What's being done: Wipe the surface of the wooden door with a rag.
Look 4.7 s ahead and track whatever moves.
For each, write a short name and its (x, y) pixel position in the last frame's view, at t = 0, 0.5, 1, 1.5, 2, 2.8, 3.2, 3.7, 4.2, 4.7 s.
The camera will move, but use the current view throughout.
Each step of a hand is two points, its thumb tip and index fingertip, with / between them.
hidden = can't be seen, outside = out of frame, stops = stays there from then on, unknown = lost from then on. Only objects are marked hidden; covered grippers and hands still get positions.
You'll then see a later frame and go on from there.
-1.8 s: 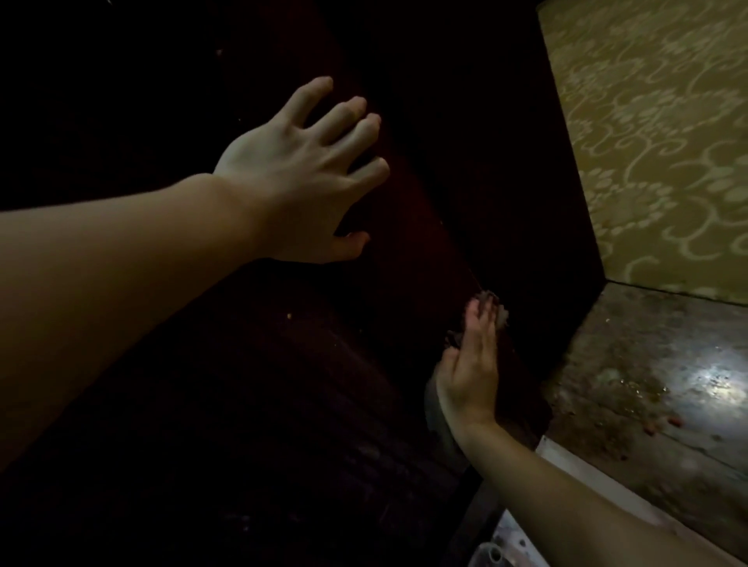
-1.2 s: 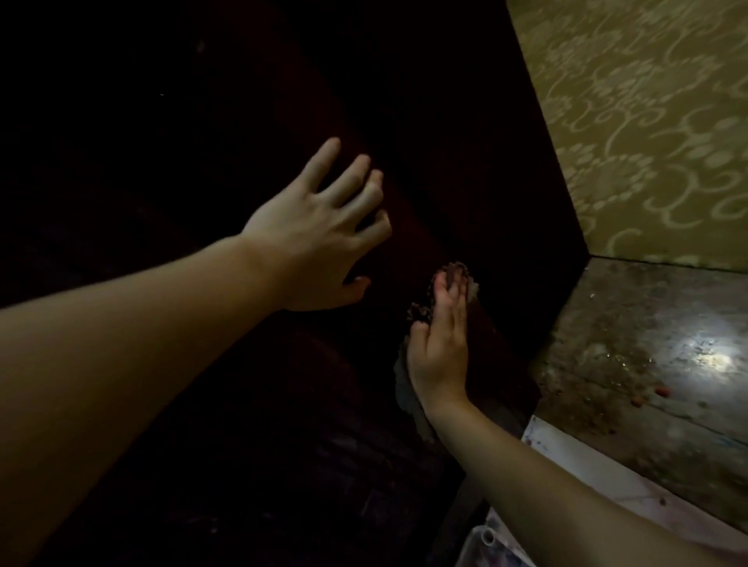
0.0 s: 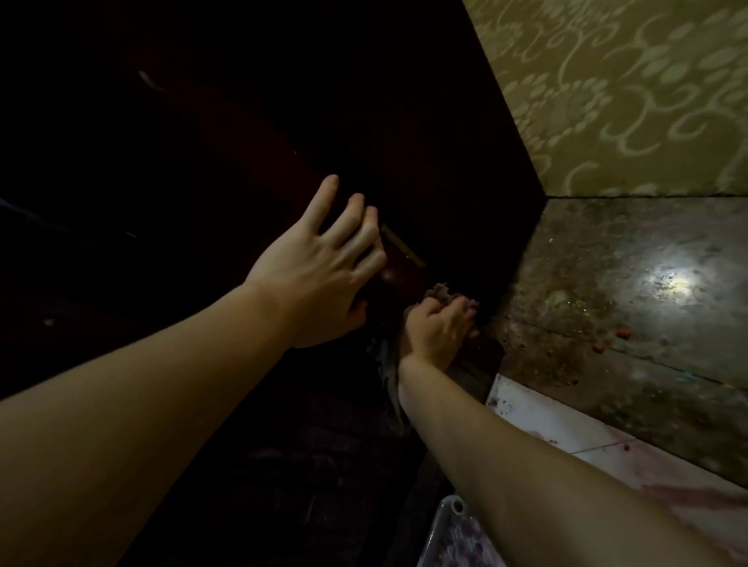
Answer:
gray-brown rag: (418, 339) (431, 345) (440, 353) (505, 368) (501, 381) (481, 338) (496, 368) (474, 407) (463, 386) (455, 378)
left hand: (376, 303)/(388, 226) (387, 312)/(401, 237) (394, 325)/(410, 252) (398, 336)/(407, 268) stops
right hand: (442, 301)/(468, 298) (452, 308)/(473, 309) (463, 316)/(481, 327) (502, 323)/(490, 327) (520, 341)/(496, 339) (469, 340)/(482, 320) (485, 353)/(485, 344) (473, 364)/(475, 371) (461, 371)/(460, 367) (450, 361)/(460, 353)

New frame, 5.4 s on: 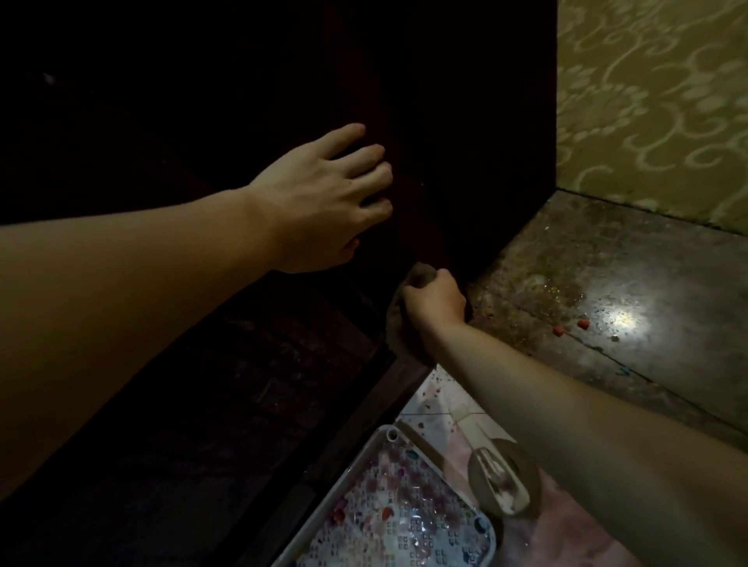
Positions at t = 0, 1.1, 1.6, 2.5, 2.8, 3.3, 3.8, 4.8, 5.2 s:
gray-brown rag: (415, 310) (269, 244) (177, 155) outside outside outside hidden hidden hidden
left hand: (362, 245)/(394, 192) (163, 197)/outside (23, 129)/outside unknown
right hand: (407, 285)/(422, 278) (200, 258)/(258, 195) (92, 211)/(159, 109) outside outside outside unknown

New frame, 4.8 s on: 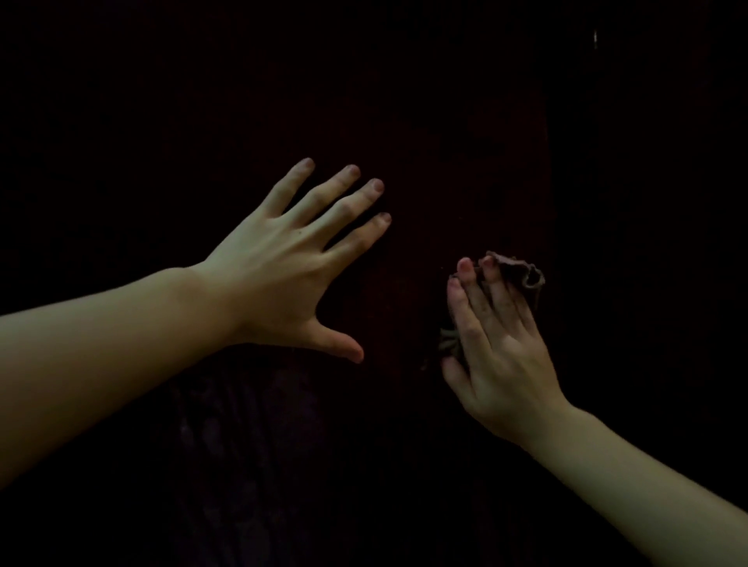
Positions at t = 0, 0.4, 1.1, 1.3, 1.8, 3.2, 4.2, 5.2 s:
gray-brown rag: (497, 298) (442, 291) (363, 279) (340, 247) (291, 216) (143, 315) (207, 375) (330, 399)
left hand: (368, 347)/(379, 207) (339, 358)/(352, 223) (260, 369)/(252, 236) (237, 362)/(219, 226) (156, 393)/(149, 253) (39, 476)/(42, 342) (76, 494)/(83, 359) (208, 478)/(217, 374)
right hand: (445, 341)/(457, 275) (409, 350)/(392, 285) (348, 356)/(314, 293) (303, 321)/(284, 252) (257, 296)/(239, 228) (134, 410)/(106, 343) (171, 453)/(154, 386) (302, 460)/(278, 399)

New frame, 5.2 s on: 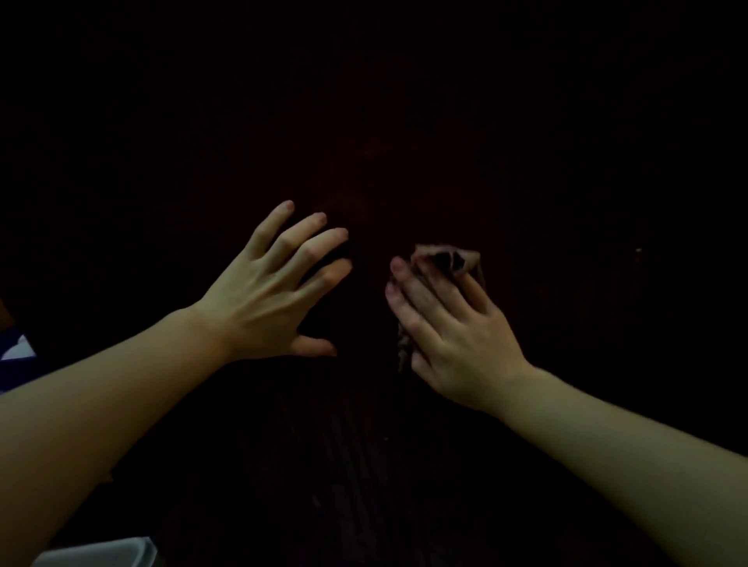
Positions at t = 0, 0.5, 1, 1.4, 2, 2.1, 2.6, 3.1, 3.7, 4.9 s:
gray-brown rag: (442, 281) (515, 278) (555, 270) (586, 258) (650, 262) (665, 210) (628, 234) (570, 266) (544, 330) (411, 343)
left hand: (330, 341)/(339, 249) (419, 330)/(440, 242) (450, 326)/(474, 238) (467, 324)/(501, 235) (515, 315)/(529, 205) (514, 318)/(534, 210) (539, 321)/(543, 231) (480, 346)/(483, 257) (469, 370)/(467, 267) (311, 436)/(290, 348)
right hand: (412, 334)/(393, 277) (471, 330)/(465, 275) (508, 327)/(504, 265) (534, 312)/(532, 249) (596, 314)/(592, 261) (602, 268)/(601, 216) (570, 287)/(563, 240) (517, 316)/(516, 265) (508, 376)/(496, 329) (370, 383)/(371, 327)

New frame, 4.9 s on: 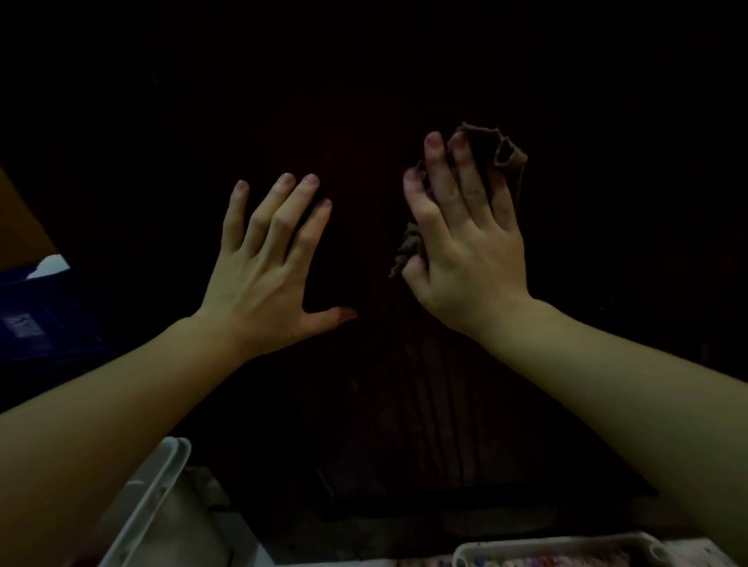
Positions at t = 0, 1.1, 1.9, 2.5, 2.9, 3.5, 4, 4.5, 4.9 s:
gray-brown rag: (470, 181) (330, 284) (307, 325) (343, 342) (382, 329) (451, 296) (535, 323) (594, 295) (573, 269)
left hand: (349, 305)/(320, 197) (243, 341)/(191, 236) (263, 395)/(207, 313) (294, 380)/(253, 312) (316, 382)/(268, 301) (377, 380)/(331, 298) (457, 353)/(420, 275) (519, 337)/(488, 264) (536, 335)/(497, 262)
right hand: (417, 241)/(419, 164) (308, 349)/(277, 289) (315, 382)/(274, 341) (353, 392)/(305, 355) (378, 382)/(342, 331) (421, 343)/(411, 290) (508, 367)/(492, 317) (560, 343)/(549, 293) (549, 283)/(552, 261)

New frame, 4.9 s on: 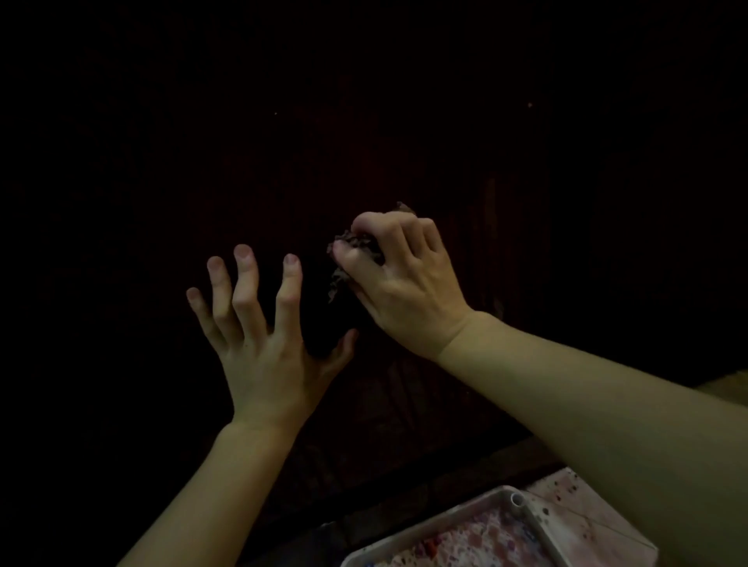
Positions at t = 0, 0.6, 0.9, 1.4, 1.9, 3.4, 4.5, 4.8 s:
gray-brown rag: (365, 249) (342, 342) (404, 364) (414, 359) (413, 355) (386, 273) (405, 290) (377, 331)
left hand: (349, 322)/(287, 253) (328, 315)/(308, 314) (327, 328)/(303, 310) (336, 328)/(300, 306) (336, 327)/(298, 310) (335, 322)/(298, 310) (329, 303)/(327, 262) (343, 320)/(334, 310)
right hand: (345, 267)/(344, 244) (341, 372)/(333, 303) (397, 336)/(384, 338) (380, 335)/(377, 325) (402, 323)/(378, 345) (388, 250)/(398, 241) (367, 340)/(363, 341) (403, 373)/(402, 353)

